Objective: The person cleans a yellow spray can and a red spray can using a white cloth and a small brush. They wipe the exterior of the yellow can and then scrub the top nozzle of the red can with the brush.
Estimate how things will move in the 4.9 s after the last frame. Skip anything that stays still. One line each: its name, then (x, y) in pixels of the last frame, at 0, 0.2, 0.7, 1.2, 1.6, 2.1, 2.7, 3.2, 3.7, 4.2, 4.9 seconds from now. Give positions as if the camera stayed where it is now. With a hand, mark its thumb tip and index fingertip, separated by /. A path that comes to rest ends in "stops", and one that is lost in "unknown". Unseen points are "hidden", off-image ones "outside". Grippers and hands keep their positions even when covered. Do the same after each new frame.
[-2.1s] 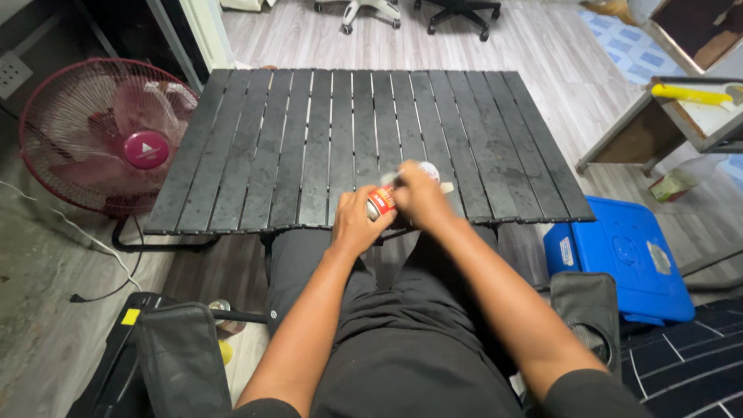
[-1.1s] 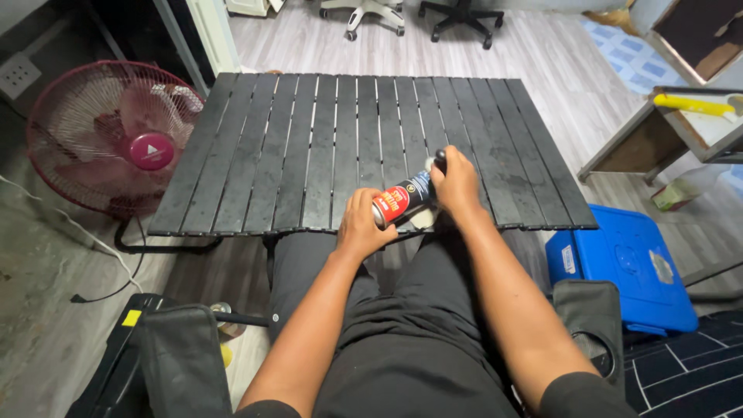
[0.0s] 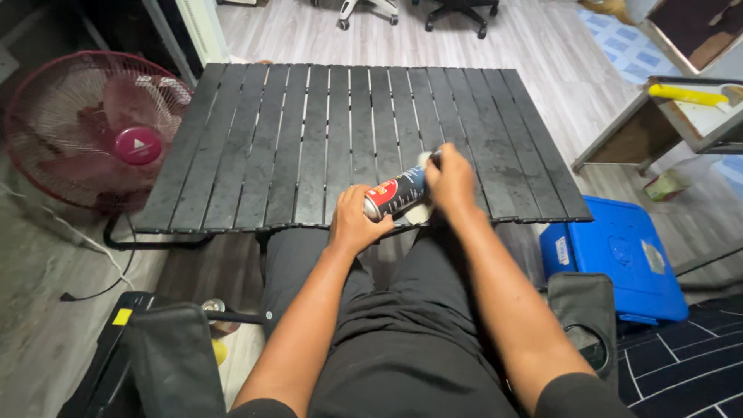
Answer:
red and black spray can: (397, 193) (412, 182) (399, 190) (409, 180) (411, 179) (392, 197) (407, 177) (388, 193) (390, 195) (383, 199) (407, 177)
small black-handled brush with white bristles: (433, 158) (382, 191) (438, 155) (385, 185) (379, 192) (413, 165) (382, 189) (409, 166) (410, 169) (384, 181) (381, 192)
right hand: (417, 170)/(424, 163) (396, 194)/(397, 183) (423, 163)/(431, 159) (397, 187)/(402, 178) (393, 192)/(395, 181) (413, 171)/(417, 164) (393, 193)/(393, 182) (401, 180)/(404, 170) (404, 180)/(405, 169) (400, 182)/(402, 171) (392, 191)/(394, 179)

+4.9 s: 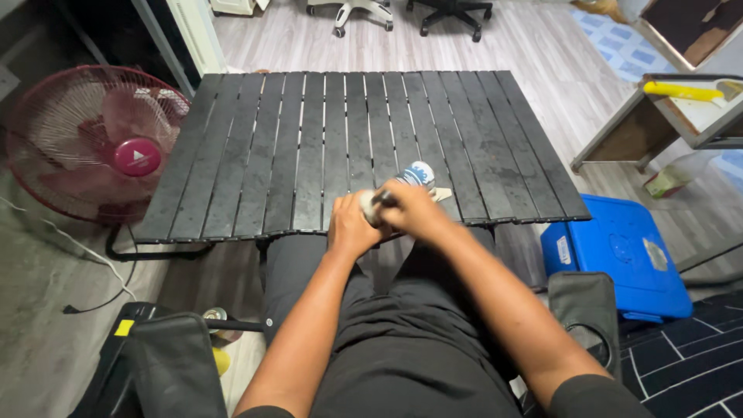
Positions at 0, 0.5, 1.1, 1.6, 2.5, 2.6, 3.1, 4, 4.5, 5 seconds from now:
red and black spray can: (405, 186) (392, 199) (408, 186) (395, 200) (389, 205) (392, 204) (387, 205) (387, 202) (386, 202) (392, 195)
small black-handled brush with white bristles: (380, 201) (422, 162) (376, 196) (425, 158) (378, 194) (414, 163) (400, 177) (403, 175) (400, 184) (396, 189)
right hand: (391, 200)/(392, 187) (409, 176)/(411, 166) (386, 196)/(390, 183) (405, 167)/(415, 161) (389, 194)/(391, 181) (402, 177)/(406, 164) (401, 184)/(402, 175) (402, 184)/(404, 174) (399, 193)/(400, 182) (397, 194)/(399, 184)

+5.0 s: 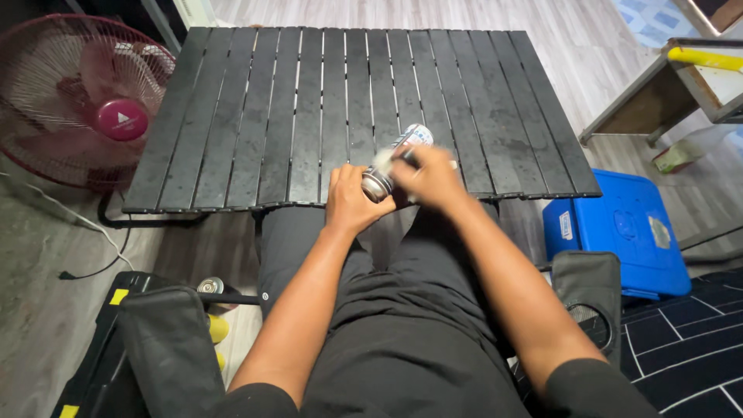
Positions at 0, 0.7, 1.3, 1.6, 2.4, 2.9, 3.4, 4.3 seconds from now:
red and black spray can: (394, 163) (383, 179) (398, 157) (401, 159) (394, 167) (369, 146) (392, 160) (397, 170)
small black-handled brush with white bristles: (398, 157) (383, 149) (376, 166) (384, 164) (424, 124) (423, 130) (434, 121) (435, 120)
left hand: (390, 198)/(368, 174) (389, 203)/(367, 174) (390, 199)/(368, 173) (391, 198)/(368, 170) (388, 197)/(368, 169) (386, 162)/(357, 124) (412, 176)/(385, 135) (412, 185)/(385, 139)
right hand: (400, 162)/(402, 151) (391, 159)/(389, 152) (389, 170)/(388, 154) (394, 167)/(394, 152) (415, 135)/(420, 129) (409, 131)/(414, 120) (416, 118)/(428, 116) (419, 120)/(432, 121)

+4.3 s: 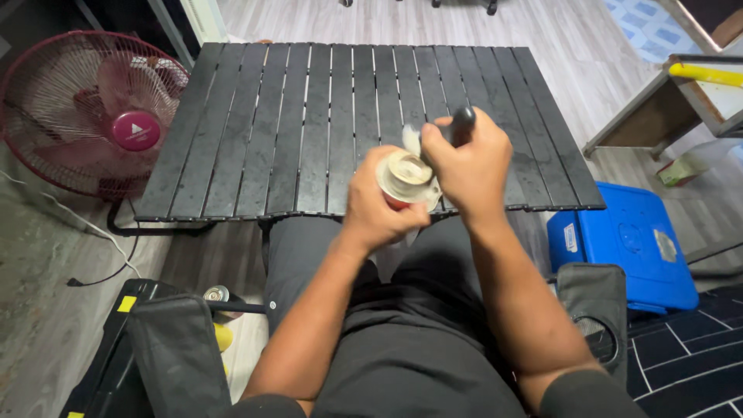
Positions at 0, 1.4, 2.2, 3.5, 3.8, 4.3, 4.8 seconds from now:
red and black spray can: (405, 180) (406, 171) (392, 154) (377, 167) (377, 167) (386, 161) (377, 165)
small black-handled brush with white bristles: (443, 132) (446, 142) (404, 164) (445, 148) (438, 147) (440, 153) (436, 162)
left hand: (420, 195)/(394, 150) (421, 183)/(395, 142) (403, 164)/(377, 139) (407, 176)/(392, 131) (406, 177)/(392, 128) (414, 178)/(382, 131) (384, 166)/(344, 124)
right hand: (427, 132)/(440, 134) (434, 138)/(443, 143) (397, 165)/(411, 161) (437, 156)/(432, 140) (428, 155)/(428, 138) (425, 154)/(430, 146) (424, 160)/(431, 151)

